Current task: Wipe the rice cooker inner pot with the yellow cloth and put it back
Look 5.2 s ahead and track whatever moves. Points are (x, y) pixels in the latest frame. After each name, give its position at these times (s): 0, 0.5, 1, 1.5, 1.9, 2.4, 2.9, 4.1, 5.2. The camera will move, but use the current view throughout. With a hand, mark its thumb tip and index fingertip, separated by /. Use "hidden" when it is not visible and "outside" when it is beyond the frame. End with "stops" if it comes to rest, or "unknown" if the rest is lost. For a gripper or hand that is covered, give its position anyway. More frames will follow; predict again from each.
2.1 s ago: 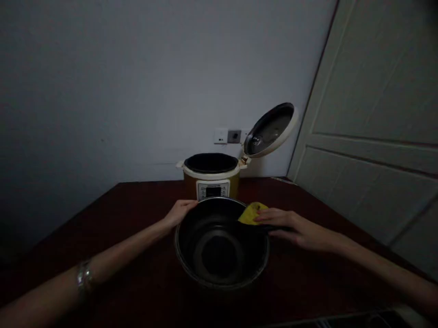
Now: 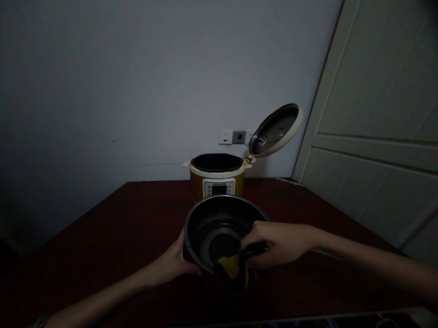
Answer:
gold rice cooker inner pot: (226, 241) (231, 242) (229, 234) (230, 233) (230, 254) (218, 272) (216, 254) (227, 252) hidden
yellow cloth with black trim: (233, 268) (279, 205) (278, 214) (310, 211) (307, 186) (210, 231) (209, 238) hidden hidden
left hand: (205, 272)/(197, 216) (185, 244)/(179, 204) (273, 298)/(248, 271) (269, 272)/(257, 268) (235, 214)/(230, 234) (201, 222)/(203, 208) (176, 236)/(186, 227) (167, 229)/(183, 222) unknown
right hand: (250, 266)/(242, 269) (284, 193)/(277, 196) (284, 210)/(279, 207) (317, 203)/(318, 211) (317, 180)/(313, 190) (235, 266)/(202, 242) (218, 298)/(191, 263) unknown

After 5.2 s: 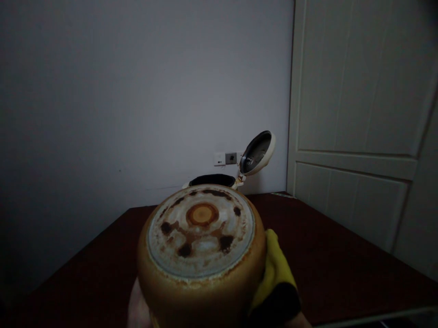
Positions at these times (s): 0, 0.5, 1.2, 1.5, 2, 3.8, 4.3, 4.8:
gold rice cooker inner pot: hidden (196, 254) (196, 240) (195, 237) (206, 257) (211, 253) (208, 250) (206, 247)
yellow cloth with black trim: hidden (239, 291) (194, 271) (183, 249) (202, 206) (197, 210) (230, 219) (256, 227)

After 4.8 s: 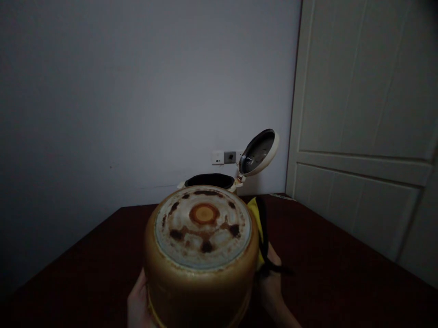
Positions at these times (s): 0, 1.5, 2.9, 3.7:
gold rice cooker inner pot: (202, 257) (210, 259) (199, 259) (185, 260)
yellow cloth with black trim: (259, 235) (242, 198) (219, 209) (214, 230)
left hand: (163, 264)/(170, 245) (155, 259)/(165, 243) (156, 264)/(168, 245) (151, 263)/(158, 248)
right hand: (260, 247)/(252, 231) (251, 204)/(229, 199) (226, 224)/(214, 210) (223, 250)/(204, 228)

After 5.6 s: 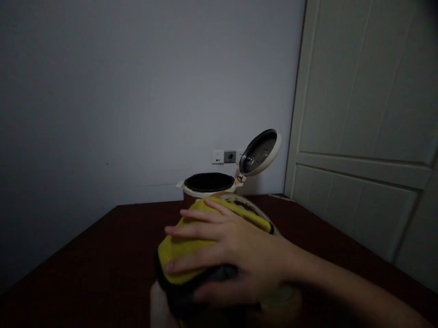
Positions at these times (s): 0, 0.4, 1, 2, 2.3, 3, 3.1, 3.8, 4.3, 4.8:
gold rice cooker inner pot: hidden (232, 271) (212, 257) (215, 272) (224, 270) (212, 262) (210, 259) (205, 243) (205, 271) (207, 256)
yellow cloth with black trim: (205, 248) (214, 205) (263, 207) (206, 216) (222, 198) (260, 211) (264, 222) (212, 239) (215, 201) (256, 211)
right hand: (198, 303)/(170, 271) (218, 202)/(211, 207) (271, 228)/(256, 202) (211, 234)/(192, 230) (233, 198)/(222, 202) (269, 231)/(252, 218) (270, 239)/(256, 222) (203, 282)/(187, 261) (233, 200)/(217, 200) (266, 231)/(253, 216)

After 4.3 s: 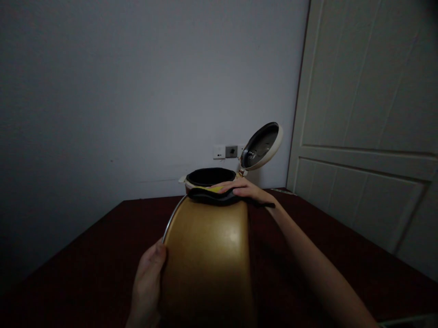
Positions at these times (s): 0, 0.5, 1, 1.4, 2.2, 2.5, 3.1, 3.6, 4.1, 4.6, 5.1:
gold rice cooker inner pot: (207, 260) (209, 247) (204, 241) (196, 248) (203, 229) (220, 235) (217, 242) (217, 252) stops
yellow cloth with black trim: (216, 194) (257, 204) (221, 245) (218, 235) (269, 181) (266, 202) (255, 216) (252, 221) (253, 223) (264, 230) (244, 205)
left hand: (171, 243)/(170, 238) (156, 239)/(166, 231) (165, 240)/(179, 227) (152, 244)/(168, 232) (171, 221)/(175, 212) (217, 247)/(211, 246) (223, 287)/(224, 276) (222, 297)/(225, 284) (223, 300)/(227, 287) stops
right hand: (232, 193)/(217, 194) (266, 223)/(254, 209) (222, 282)/(202, 251) (221, 258)/(203, 235) (272, 162)/(264, 166) (262, 179)/(257, 190) (255, 211)/(250, 221) (254, 219)/(252, 231) (254, 222)/(251, 232) (266, 217)/(261, 221) (243, 198)/(239, 202)

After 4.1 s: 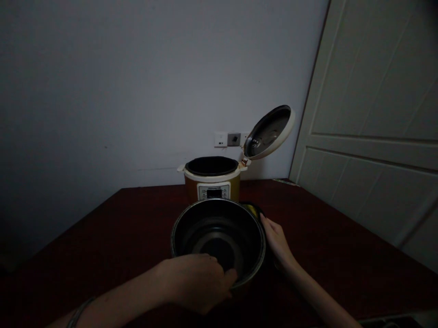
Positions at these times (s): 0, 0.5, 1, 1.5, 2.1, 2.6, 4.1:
yellow cloth with black trim: (256, 216) (266, 222) (248, 197) (232, 221) (267, 236) (208, 260) hidden
left hand: (223, 298)/(227, 283) (225, 297)/(227, 283) (226, 299)/(224, 282) (199, 206)/(200, 203) (198, 204)/(197, 205) (199, 204)/(197, 206) (199, 203)/(197, 209)
right hand: (258, 215)/(253, 225) (270, 209)/(264, 214) (247, 190)/(242, 193) (237, 220)/(230, 223) (230, 267)/(253, 270) (163, 269)/(174, 260) unknown

